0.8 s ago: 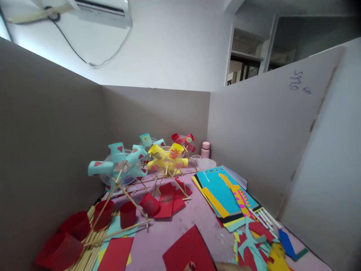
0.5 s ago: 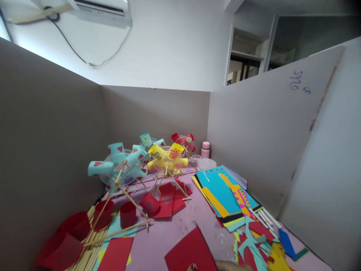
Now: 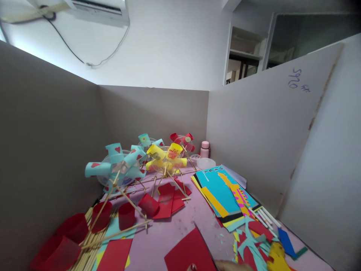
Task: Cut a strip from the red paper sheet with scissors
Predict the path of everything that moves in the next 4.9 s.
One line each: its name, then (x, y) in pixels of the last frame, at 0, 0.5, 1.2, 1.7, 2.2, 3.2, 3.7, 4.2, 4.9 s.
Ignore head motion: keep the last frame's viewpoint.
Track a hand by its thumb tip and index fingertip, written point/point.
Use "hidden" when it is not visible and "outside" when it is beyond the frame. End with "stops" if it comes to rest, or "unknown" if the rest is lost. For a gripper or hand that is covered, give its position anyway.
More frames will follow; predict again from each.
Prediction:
red paper sheet: hidden hidden (147, 262) (151, 258) (159, 262) (184, 247) (199, 266) outside (193, 252)

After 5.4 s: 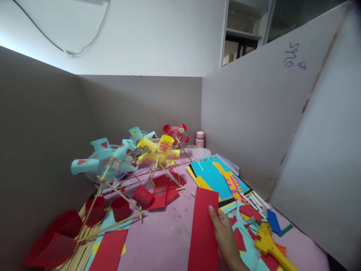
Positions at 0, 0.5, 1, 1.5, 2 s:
red paper sheet: (204, 232) (176, 233) (167, 237) (168, 238) (173, 227)
black-handled scissors: (205, 205) (204, 205) (207, 212) (202, 237) (197, 244)
right hand: (210, 205)/(203, 210) (206, 211)/(204, 208) (203, 218)/(201, 205) (193, 242)/(195, 236) (185, 256)/(192, 239)

